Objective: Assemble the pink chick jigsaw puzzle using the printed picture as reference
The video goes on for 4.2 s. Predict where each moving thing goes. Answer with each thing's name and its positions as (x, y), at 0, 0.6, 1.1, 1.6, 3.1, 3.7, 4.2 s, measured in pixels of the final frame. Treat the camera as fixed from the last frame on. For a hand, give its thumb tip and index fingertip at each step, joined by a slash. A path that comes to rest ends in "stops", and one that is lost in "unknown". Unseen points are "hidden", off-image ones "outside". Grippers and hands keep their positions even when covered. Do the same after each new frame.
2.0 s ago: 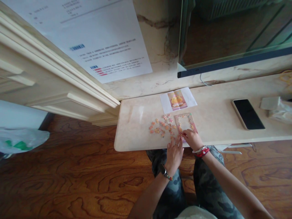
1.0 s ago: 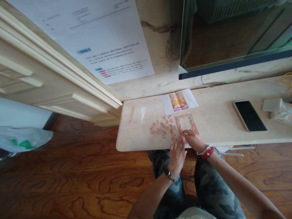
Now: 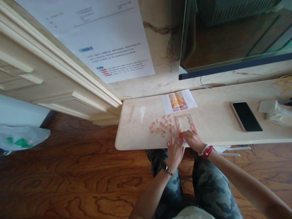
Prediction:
left hand: (183, 147)/(183, 136) (185, 149)/(183, 137) (184, 147)/(183, 136) (184, 147)/(183, 136) (181, 151)/(178, 138) (164, 138)/(165, 134) (165, 140)/(166, 136)
right hand: (184, 138)/(181, 137) (185, 136)/(181, 135) (184, 135)/(181, 135) (186, 134)/(180, 134) (195, 145)/(191, 139) (179, 136)/(177, 135) (173, 140)/(174, 140)

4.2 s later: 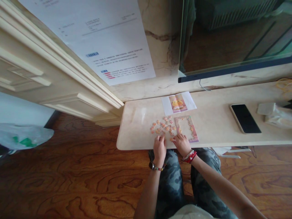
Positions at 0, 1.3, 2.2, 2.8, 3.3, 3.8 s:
small pink-orange puzzle piece: (172, 139) (176, 125) (187, 125) (181, 120) stops
left hand: (165, 141)/(166, 137) (154, 138)/(154, 134) (160, 139)/(161, 136) (165, 141)/(166, 138) stops
right hand: (173, 141)/(174, 141) (178, 128)/(176, 128) (188, 127)/(187, 125) (183, 122)/(182, 121) stops

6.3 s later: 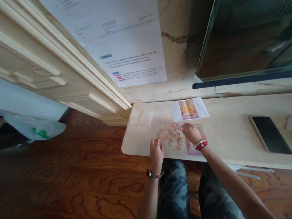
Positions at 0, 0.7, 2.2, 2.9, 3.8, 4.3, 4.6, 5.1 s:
small pink-orange puzzle piece: (181, 128) (174, 130) hidden hidden hidden hidden hidden hidden
small pink puzzle piece: hidden hidden (180, 134) (197, 147) (202, 145) (205, 143) (206, 143) (208, 145)
left hand: (161, 144)/(162, 139) (163, 141)/(164, 138) (164, 144)/(165, 138) (190, 159)/(194, 151) stops
right hand: (183, 130)/(181, 128) (175, 132)/(175, 133) (183, 134)/(183, 135) (197, 147)/(197, 148) (204, 146)/(202, 147) (208, 147)/(203, 144) (209, 147)/(204, 143) (210, 150)/(208, 146)

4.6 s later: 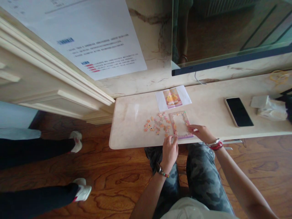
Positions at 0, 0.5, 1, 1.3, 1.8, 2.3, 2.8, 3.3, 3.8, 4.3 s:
small pink puzzle piece: (188, 128) (190, 129) (187, 131) (187, 132) (188, 131) (183, 133) (182, 133) (184, 132) hidden hidden
left hand: (175, 145)/(179, 137) (175, 145)/(178, 138) (175, 145)/(178, 137) (174, 145)/(177, 138) (173, 146)/(177, 138) (180, 147)/(184, 139) (181, 145)/(184, 137) (180, 146)/(183, 136) (151, 137)/(150, 132) (145, 132)/(146, 131)
right hand: (191, 131)/(187, 128) (192, 133)/(190, 130) (188, 132)/(187, 132) (187, 133)/(188, 134) (189, 133)/(188, 133) (184, 133)/(182, 134) (183, 133)/(182, 134) (186, 132)/(184, 133) (176, 131)/(175, 133) (175, 128)/(173, 128)

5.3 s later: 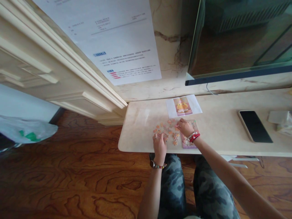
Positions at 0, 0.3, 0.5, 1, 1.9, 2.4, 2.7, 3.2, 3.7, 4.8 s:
small pale pink puzzle piece: hidden hidden (170, 122) (170, 123) (186, 123) (187, 122) (186, 123) (186, 124) (185, 124) (194, 124)
left hand: (163, 139)/(164, 134) (164, 140)/(164, 135) (164, 142)/(164, 137) (164, 142)/(165, 137) (181, 132)/(183, 127) stops
right hand: (177, 126)/(178, 126) (178, 127)/(177, 128) (175, 128)/(172, 126) (174, 128)/(172, 127) (187, 123)/(186, 123) (187, 124)/(186, 122) (187, 124)/(187, 125) (186, 125)/(186, 124) (186, 125)/(186, 124) (194, 124)/(196, 126)

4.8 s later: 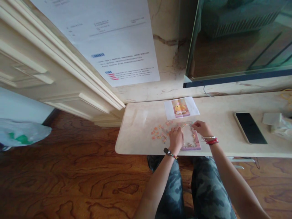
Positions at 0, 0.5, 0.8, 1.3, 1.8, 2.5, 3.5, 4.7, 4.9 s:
small pale pink puzzle piece: (192, 125) (204, 138) (194, 136) (188, 130) (183, 126) (182, 123) (181, 125) (182, 123) (183, 124)
right hand: (191, 126)/(193, 128) (204, 138)/(205, 140) (195, 138)/(195, 139) (189, 132)/(188, 131) (184, 128)/(185, 129) (186, 126)/(185, 126) (186, 129)/(183, 129) (185, 127)/(182, 127) (185, 125)/(183, 126)

